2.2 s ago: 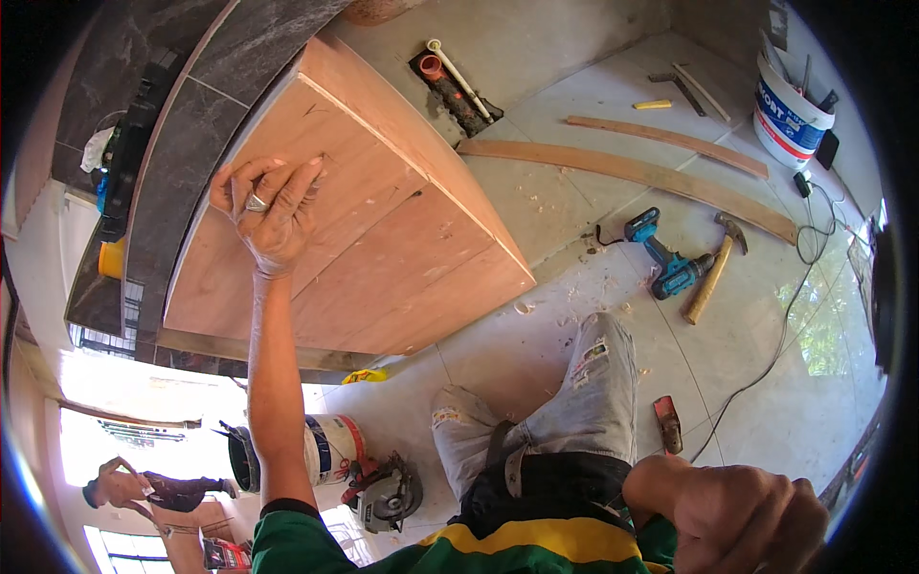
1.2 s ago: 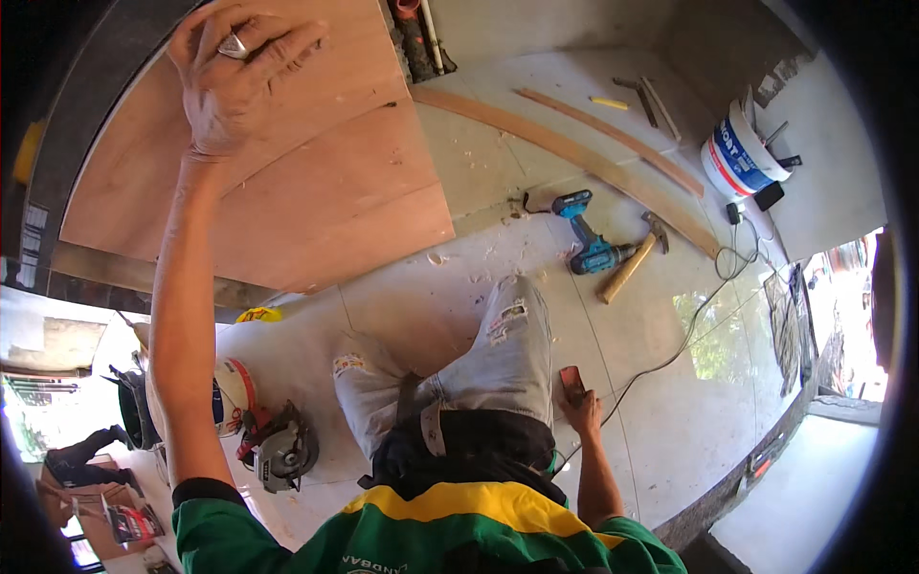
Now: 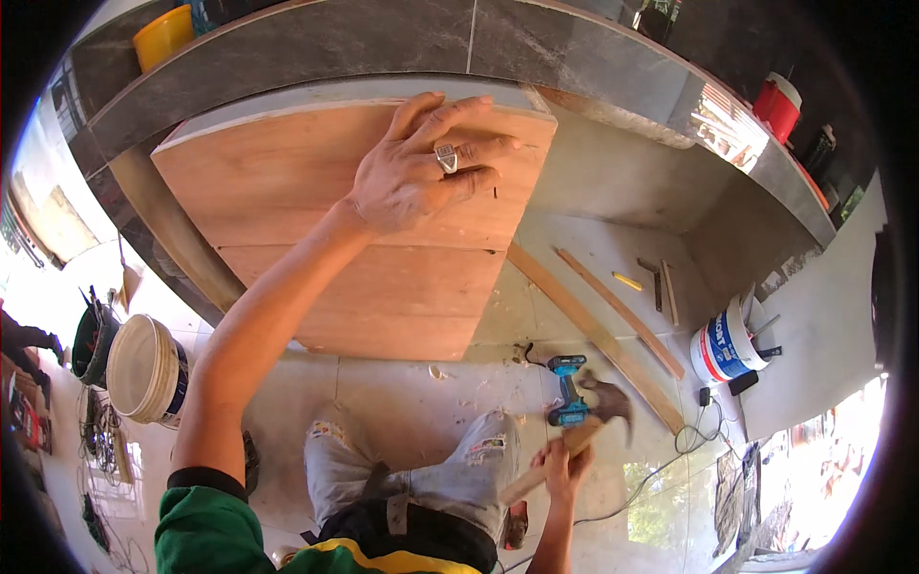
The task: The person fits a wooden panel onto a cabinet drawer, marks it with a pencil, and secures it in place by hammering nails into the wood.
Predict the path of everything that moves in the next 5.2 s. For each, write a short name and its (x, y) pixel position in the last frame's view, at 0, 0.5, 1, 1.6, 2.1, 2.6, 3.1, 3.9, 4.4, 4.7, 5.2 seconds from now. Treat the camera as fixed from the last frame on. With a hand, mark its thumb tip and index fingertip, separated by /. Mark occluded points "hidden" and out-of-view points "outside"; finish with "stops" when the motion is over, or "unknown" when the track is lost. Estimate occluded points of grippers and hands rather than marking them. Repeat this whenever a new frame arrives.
claw hammer with wooden handle: (577, 436) (482, 431) (508, 324) (509, 311) (500, 379) (484, 372) (497, 369) (522, 362) (532, 406) (538, 404) (531, 408)
left hand: (477, 186)/(496, 176) (487, 190)/(494, 183) (490, 188)/(499, 183) (486, 192)/(505, 179) (487, 190)/(499, 179) (453, 145)/(479, 109) (446, 148)/(460, 110) (467, 141)/(479, 103) (450, 131)/(451, 94) (459, 137)/(442, 92) (531, 153)/(522, 105)
right hand: (549, 445)/(554, 440) (481, 382)/(486, 358) (489, 347)/(493, 362) (468, 336)/(481, 345) (472, 374)/(486, 355) (480, 371)/(483, 357) unknown

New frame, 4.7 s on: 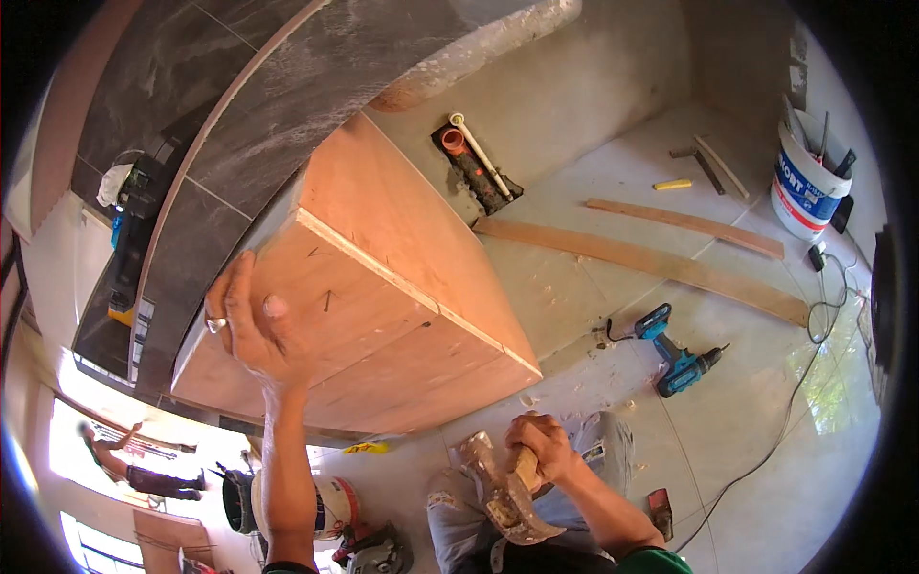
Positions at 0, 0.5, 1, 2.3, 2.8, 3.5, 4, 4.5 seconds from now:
claw hammer with wooden handle: (517, 478) (521, 476) (525, 471) (527, 374) (498, 323) (529, 379) (512, 303) (567, 437)
left hand: (276, 285)/(243, 257) (355, 222)/(298, 199) (334, 281)/(234, 231) (270, 376)/(223, 390) (273, 377)/(238, 390) stops
right hand: (504, 489)/(509, 446) (503, 485)/(512, 449) (510, 490)/(514, 450) (500, 411)/(515, 385) (495, 374)/(501, 381) (500, 379)/(502, 380) (497, 342)/(503, 338) (513, 390)/(511, 395)

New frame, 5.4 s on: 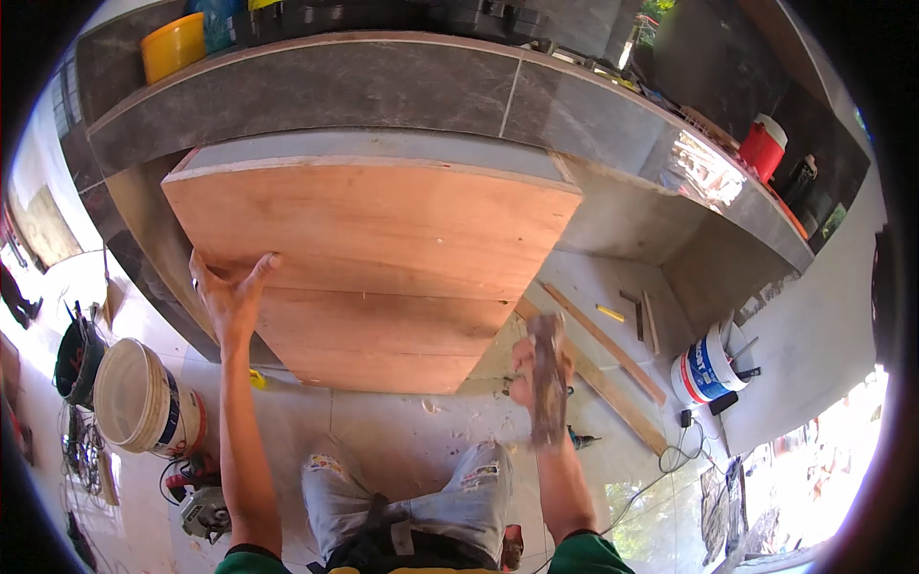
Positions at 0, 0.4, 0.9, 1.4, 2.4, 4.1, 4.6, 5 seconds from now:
claw hammer with wooden handle: (544, 380) (541, 366) (506, 442) (491, 452) (516, 446) (499, 482) (493, 500) (498, 480)
left hand: (279, 257)/(208, 237) (280, 257)/(211, 236) (240, 374)/(197, 355) outside outside (327, 518)/(330, 519) (417, 479)/(425, 483) (428, 472)/(433, 458)
right hand: (517, 349)/(519, 351) (524, 345)/(520, 346) (512, 445)/(486, 449) (482, 458)/(477, 458) (502, 449)/(523, 427) (456, 480)/(462, 470) (443, 492)/(448, 493) (457, 475)/(458, 483)

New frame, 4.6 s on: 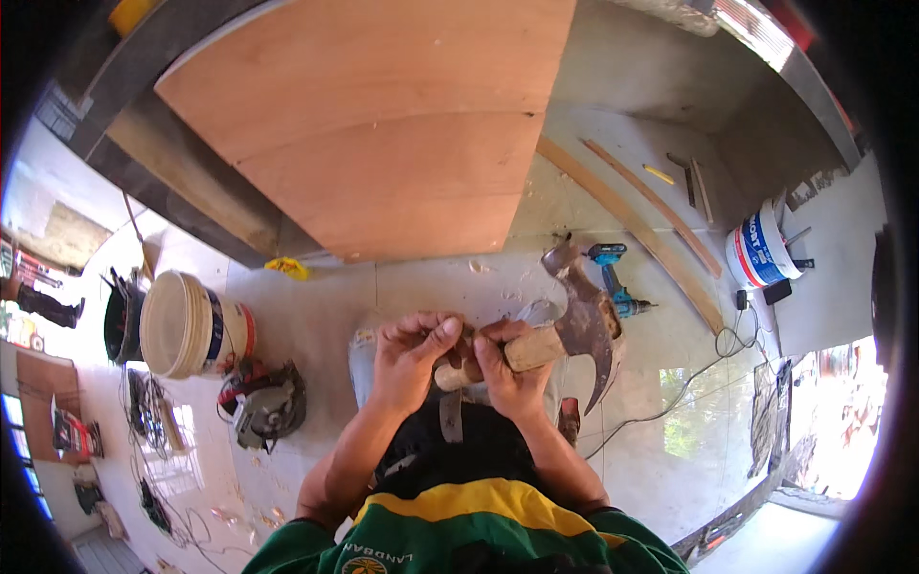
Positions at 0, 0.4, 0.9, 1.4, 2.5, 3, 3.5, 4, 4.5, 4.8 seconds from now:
claw hammer with wooden handle: (538, 349) (544, 329) (521, 330) (562, 340) (552, 347) (546, 332) (563, 284) (561, 298) (551, 245) (562, 227)
small metal nail: hidden (489, 306) (493, 200) (493, 87) (506, 64) (513, 74) (511, 82) (517, 83) stops
left hand: (449, 325)/(459, 329) (463, 319)/(469, 302) (464, 318)/(485, 301) (450, 98)/(477, 86) (478, 79)/(488, 63) (488, 72)/(500, 58) (488, 82)/(510, 68) (496, 89)/(513, 69) (493, 90)/(513, 70) (503, 86)/(513, 74)
right hand: (481, 340)/(486, 341) (498, 323)/(500, 333) (484, 332)/(489, 337) (525, 333)/(526, 343) (518, 341)/(520, 352) (511, 342)/(516, 338) (547, 314)/(520, 297) (546, 319)/(519, 302) (530, 253)/(524, 263) (538, 228)/(533, 251)

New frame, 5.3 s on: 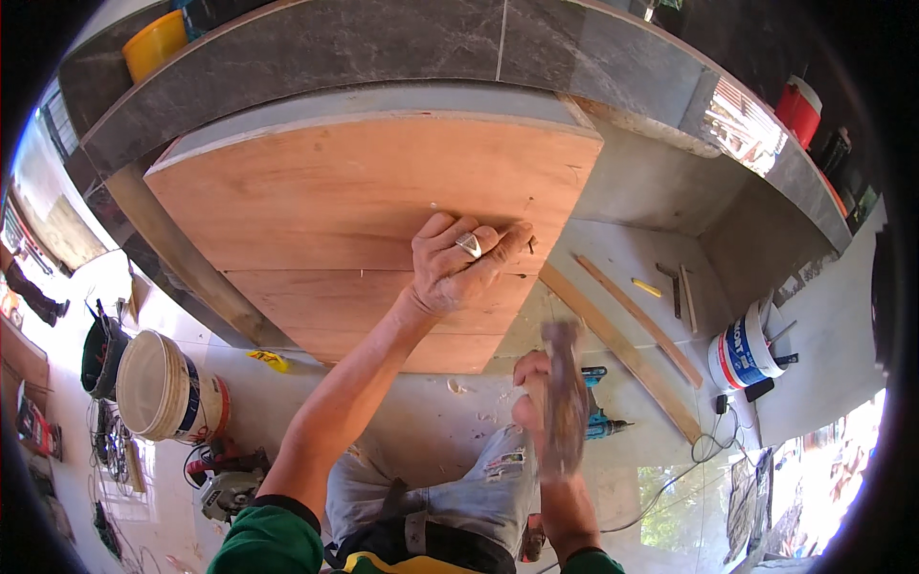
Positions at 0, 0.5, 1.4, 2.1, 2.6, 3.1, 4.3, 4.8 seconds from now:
claw hammer with wooden handle: (557, 399) (541, 340) (552, 438) (590, 423) (576, 488) (542, 323) (553, 427) (564, 437)
left hand: (511, 238)/(526, 229) (512, 234)/(515, 238) (446, 138)/(417, 86) (463, 135)/(428, 98) (454, 137)/(409, 106) (461, 137)/(414, 107) (201, 239)/(191, 235) (306, 407)/(309, 406)
right hand: (523, 385)/(524, 381) (513, 376)/(520, 375) (504, 400)/(521, 386) (524, 408)/(526, 407) (534, 443)/(523, 413) (517, 366)/(522, 364) (546, 441)/(559, 452) (554, 443)/(564, 463)

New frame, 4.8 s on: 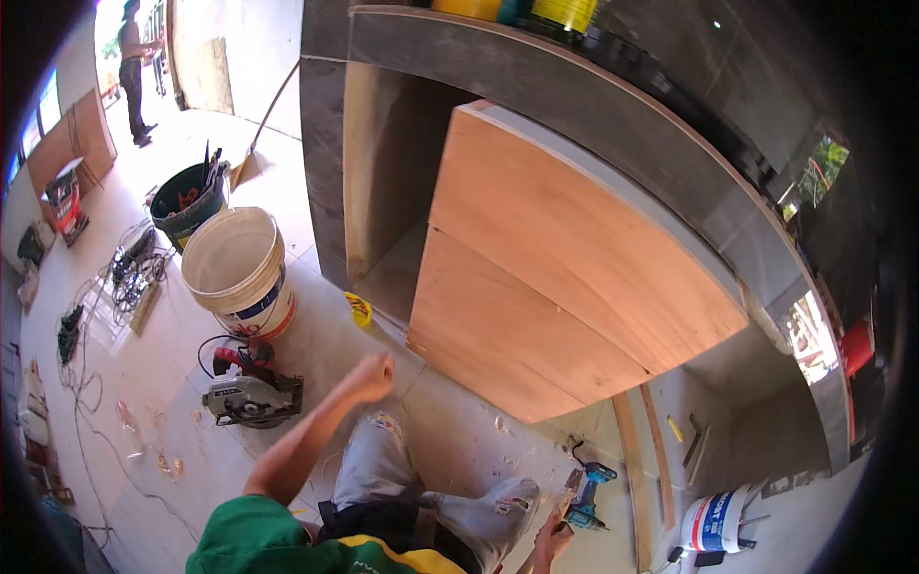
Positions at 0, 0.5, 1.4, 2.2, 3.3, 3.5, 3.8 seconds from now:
claw hammer with wooden handle: (563, 509) (563, 493) (642, 460) (597, 381) (521, 454) (512, 454) (514, 448)
small metal nail: hidden (424, 404) (422, 174) (498, 231) (509, 200) stops
left hand: (385, 372)/(387, 372) (433, 407)/(432, 407) (424, 189)/(424, 180) (501, 247)/(495, 230) (510, 200)/(501, 181) stops
right hand: (554, 511)/(548, 530) (552, 510)/(553, 525) (613, 470)/(612, 458) (596, 402)/(558, 372) (487, 465)/(500, 424) (477, 461)/(493, 422) (477, 456)/(490, 419)

